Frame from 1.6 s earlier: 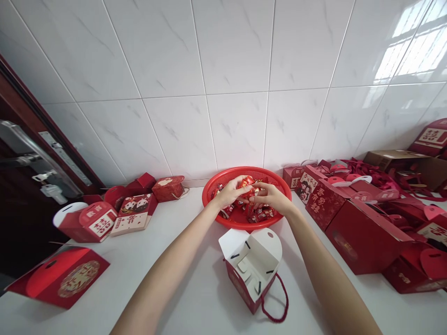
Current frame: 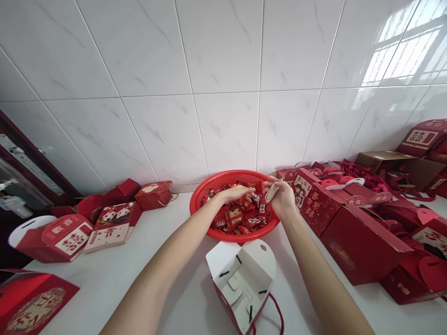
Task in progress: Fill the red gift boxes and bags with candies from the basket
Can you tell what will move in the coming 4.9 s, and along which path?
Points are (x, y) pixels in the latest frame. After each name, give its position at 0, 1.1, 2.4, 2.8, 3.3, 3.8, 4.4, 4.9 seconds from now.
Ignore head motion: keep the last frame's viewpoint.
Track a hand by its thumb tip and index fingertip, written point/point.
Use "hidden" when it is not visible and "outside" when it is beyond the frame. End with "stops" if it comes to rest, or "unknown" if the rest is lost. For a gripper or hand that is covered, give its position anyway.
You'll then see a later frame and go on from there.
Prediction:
red gift box with rope handles: (242, 285) (242, 285) (242, 285) (242, 285) (242, 285) (242, 285) (242, 285) (244, 297)
handful of red and white wrapped candies: (271, 192) (265, 189) (270, 190) (268, 184) (273, 189) (275, 187) (274, 189) (233, 264)
left hand: (259, 189)/(255, 199) (254, 180)/(261, 188) (254, 181)/(250, 171) (257, 186)/(254, 176) (251, 212)/(255, 210) (254, 193)/(255, 191) (248, 205)/(254, 200) (227, 280)/(228, 261)
right hand: (274, 183)/(273, 179) (254, 191)/(253, 187) (264, 178)/(270, 182) (254, 183)/(259, 182) (260, 181)/(267, 182) (261, 182)/(267, 182) (260, 184)/(264, 180) (230, 281)/(222, 279)

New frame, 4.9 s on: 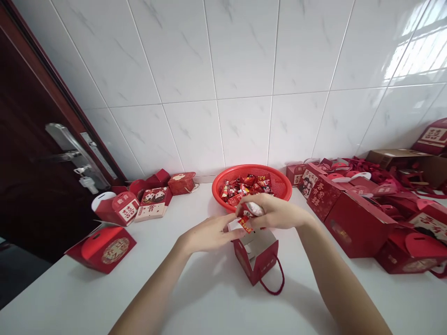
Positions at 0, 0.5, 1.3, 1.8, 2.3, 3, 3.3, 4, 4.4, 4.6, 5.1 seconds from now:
red gift box with rope handles: (256, 253) (262, 258) (261, 258) (258, 262) (261, 265) (260, 270) (254, 264) (251, 260) (249, 260) (248, 259) (257, 245)
handful of red and white wrapped candies: (251, 213) (253, 215) (249, 252) (249, 252) hidden hidden hidden hidden hidden hidden hidden
left hand: (245, 233)/(244, 227) (238, 253)/(248, 243) (237, 255)/(248, 235) (230, 264)/(248, 244) unknown
right hand: (248, 226)/(243, 225) (237, 230)/(243, 224) (268, 242)/(259, 232) (275, 255)/(275, 238) (270, 241)/(265, 235) (267, 250)/(265, 249) (273, 231)/(276, 230) (283, 248)/(272, 249) (265, 240)/(244, 228) (261, 225)/(247, 218) (255, 219)/(258, 208)

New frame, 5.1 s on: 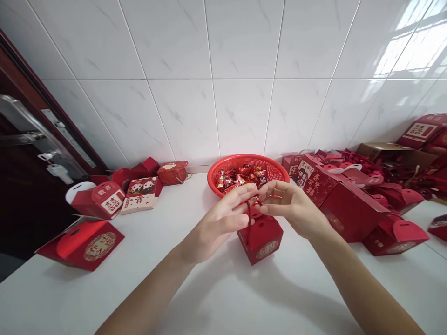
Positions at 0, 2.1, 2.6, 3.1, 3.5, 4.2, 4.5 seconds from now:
red gift box with rope handles: (260, 236) (340, 151) (337, 154) (351, 154) stops
red gift box with gold emblem: (84, 244) (84, 244) (84, 244) (84, 244) (84, 244) (99, 243) (105, 243)
left hand: (250, 216)/(259, 187) (237, 206)/(243, 201) (238, 206)/(243, 201) (240, 208)/(244, 202) (208, 189)/(212, 181) unknown
right hand: (259, 210)/(262, 198) (359, 130)/(354, 126) (339, 142)/(338, 143) (311, 107)/(312, 104) (241, 286)/(233, 284) (256, 254)/(252, 256) (256, 254)/(251, 256)

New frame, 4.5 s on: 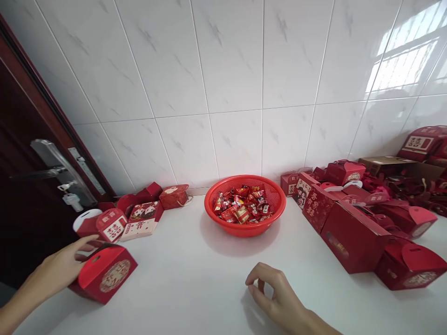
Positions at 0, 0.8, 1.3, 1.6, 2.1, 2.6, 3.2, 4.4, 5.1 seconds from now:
red gift box with gold emblem: (105, 273) (237, 267) (245, 280) (246, 285) (245, 283) (246, 266) stops
left hand: (97, 242)/(103, 239) (236, 235)/(238, 236) (242, 243)/(243, 248) (243, 257)/(246, 249) (213, 296)/(238, 235) (223, 270)/(230, 249) (233, 212)/(234, 213) (247, 213)/(257, 209) (249, 186)/(251, 189)
right hand: (252, 287)/(247, 290) (233, 258)/(236, 267) (250, 244)/(266, 260) (246, 254)/(264, 256) (266, 300)/(268, 265) (265, 273)/(272, 253) (264, 212)/(266, 215) (258, 185)/(263, 184) (267, 179)/(268, 180)

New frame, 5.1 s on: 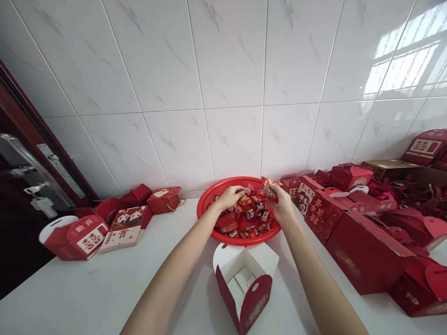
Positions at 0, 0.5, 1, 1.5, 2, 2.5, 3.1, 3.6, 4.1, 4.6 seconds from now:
red gift box with gold emblem: (245, 288) (245, 288) (245, 288) (245, 288) (245, 298) (238, 309) stops
handful of red candy packets: (269, 188) (264, 189) (263, 208) (270, 231) (257, 233) (243, 237) (241, 230) (245, 234) (245, 268) (239, 294)
left hand: (248, 191)/(249, 194) (253, 188)/(256, 185) (243, 219)/(247, 212) (241, 260)/(243, 260) (223, 299)/(237, 255) (245, 238)/(244, 225) (239, 235)/(238, 233) (241, 234)/(242, 229) (218, 300)/(228, 264) (218, 314)/(227, 267)
right hand: (268, 184)/(269, 185) (261, 188)/(262, 188) (261, 212)/(259, 201) (262, 246)/(257, 234) (244, 253)/(250, 242) (234, 229)/(235, 229) (248, 225)/(248, 216) (248, 218)/(268, 218) (241, 249)/(246, 244) (252, 257)/(257, 249)

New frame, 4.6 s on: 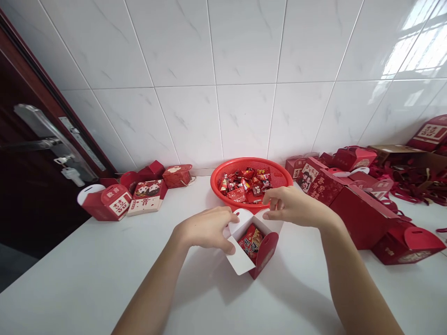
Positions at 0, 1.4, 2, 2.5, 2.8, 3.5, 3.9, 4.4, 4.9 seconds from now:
red gift box with gold emblem: (253, 246) (256, 250) (256, 253) (255, 254) (254, 254) (260, 251) (261, 251) (367, 148) (352, 145)
left hand: (235, 252)/(239, 225) (239, 242)/(233, 239) (242, 242)/(248, 231) (252, 246)/(243, 243) (252, 247)/(243, 239) (261, 234)/(250, 238) (266, 240)/(253, 242) (262, 218)/(253, 227) (257, 224)/(256, 224)
right hand: (263, 215)/(266, 211) (269, 280)/(259, 244) (269, 265)/(261, 248) (264, 242)/(264, 229) (262, 245)/(262, 222) (254, 261)/(256, 239) (258, 260)/(258, 241) (375, 143)/(384, 130) (352, 132)/(362, 134)

